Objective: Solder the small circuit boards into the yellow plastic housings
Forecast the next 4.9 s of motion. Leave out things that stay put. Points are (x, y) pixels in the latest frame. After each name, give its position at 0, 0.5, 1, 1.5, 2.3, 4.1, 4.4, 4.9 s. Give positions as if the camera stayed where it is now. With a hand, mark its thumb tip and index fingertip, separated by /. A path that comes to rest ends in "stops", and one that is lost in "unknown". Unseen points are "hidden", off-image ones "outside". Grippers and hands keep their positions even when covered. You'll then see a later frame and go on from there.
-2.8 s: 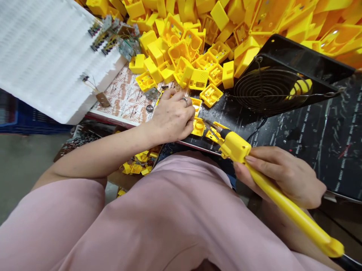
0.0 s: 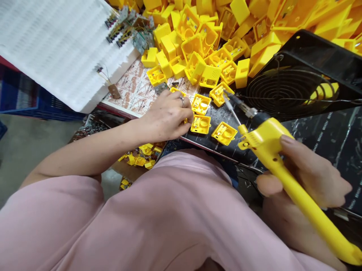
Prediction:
yellow soldering gun: (256, 146) (270, 144) (243, 127) (232, 116) (227, 117) (270, 139) (223, 140) (209, 141)
yellow plastic housing: (178, 93) (177, 91) (157, 107) hidden hidden hidden hidden hidden
yellow plastic housing: (201, 105) (201, 103) (168, 105) hidden hidden hidden hidden hidden
yellow plastic housing: (225, 134) (225, 134) (220, 135) (208, 126) (202, 128) (198, 126) stops
yellow plastic housing: (157, 76) (157, 76) (157, 76) (155, 72) (183, 120) stops
left hand: (190, 122)/(187, 125) (186, 133)/(198, 110) (166, 130)/(173, 124) (158, 86)/(156, 75) (184, 130)/(189, 104) (175, 112)/(178, 114) (177, 111)/(177, 114) (178, 110)/(177, 113)

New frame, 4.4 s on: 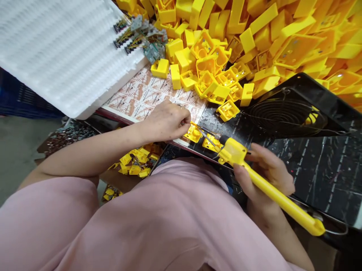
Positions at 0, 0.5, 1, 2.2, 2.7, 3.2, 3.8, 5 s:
yellow soldering gun: (236, 156) (223, 156) (225, 155) (230, 163) (223, 161) (236, 150) (251, 137) (307, 134)
small brown-backed circuit board: (118, 97) (118, 97) (118, 97) (118, 97) (118, 97) (118, 97) (118, 97) (229, 137)
left hand: (186, 123)/(184, 125) (188, 122)/(184, 123) (188, 122)/(183, 123) (184, 131)/(180, 132) (183, 131)/(180, 132) (185, 132)/(181, 134) (137, 9)/(132, 14) (239, 130)/(247, 129)
right hand: (233, 160)/(250, 146) (217, 161)/(228, 167) (219, 159)/(230, 166) (225, 171)/(234, 168) (223, 170)/(233, 175) unknown

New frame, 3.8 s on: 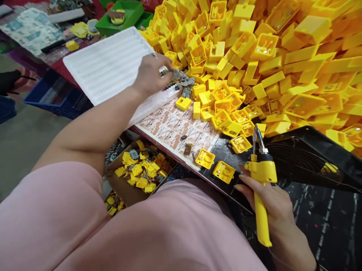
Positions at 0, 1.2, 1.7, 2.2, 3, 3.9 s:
yellow soldering gun: (262, 175) (313, 185) (285, 196) (273, 202) (257, 209) (271, 211)
small brown-backed circuit board: (188, 149) (240, 171) hidden hidden hidden hidden
left hand: (178, 67)/(173, 68) (249, 168)/(256, 167) (210, 157)/(209, 157) (217, 156)/(212, 156) (213, 162)/(207, 162) (215, 160)/(211, 164)
right hand: (237, 180)/(236, 174) (237, 177)/(278, 181) (248, 205)/(261, 193) unknown

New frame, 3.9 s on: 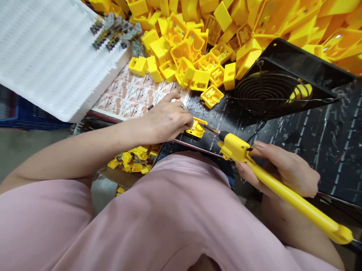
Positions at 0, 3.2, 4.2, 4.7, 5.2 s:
yellow soldering gun: (239, 152) hidden (244, 148) (243, 147) (264, 140)
left hand: (186, 123)/(185, 129) (190, 118)/(189, 120) (191, 119)/(187, 121) (191, 119)/(187, 121) (183, 116)/(187, 94)

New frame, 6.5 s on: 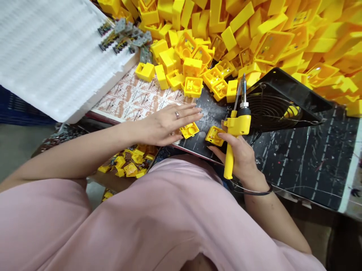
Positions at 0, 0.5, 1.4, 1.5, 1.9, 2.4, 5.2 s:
yellow soldering gun: (236, 129) (231, 128) (216, 125) (212, 125) (227, 123) (232, 126) hidden
yellow plastic housing: (215, 136) (206, 139) (202, 139) (200, 140) (206, 140) stops
small green circuit board: hidden hidden hidden hidden hidden (151, 115) (177, 127)
left hand: (181, 132)/(204, 117) (172, 98)/(176, 89) unknown
right hand: (211, 145)/(215, 134) (204, 147)/(209, 132) (195, 140)/(195, 129) (194, 141)/(194, 130) (199, 141)/(205, 130) (209, 138)/(210, 135) unknown

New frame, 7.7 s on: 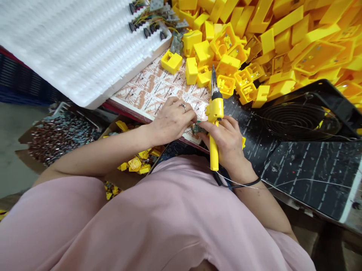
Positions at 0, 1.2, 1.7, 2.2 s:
yellow soldering gun: (215, 113) (237, 158) (222, 151) hidden
right hand: (200, 129)/(197, 124) (245, 173)/(255, 145) (223, 161)/(227, 165) unknown

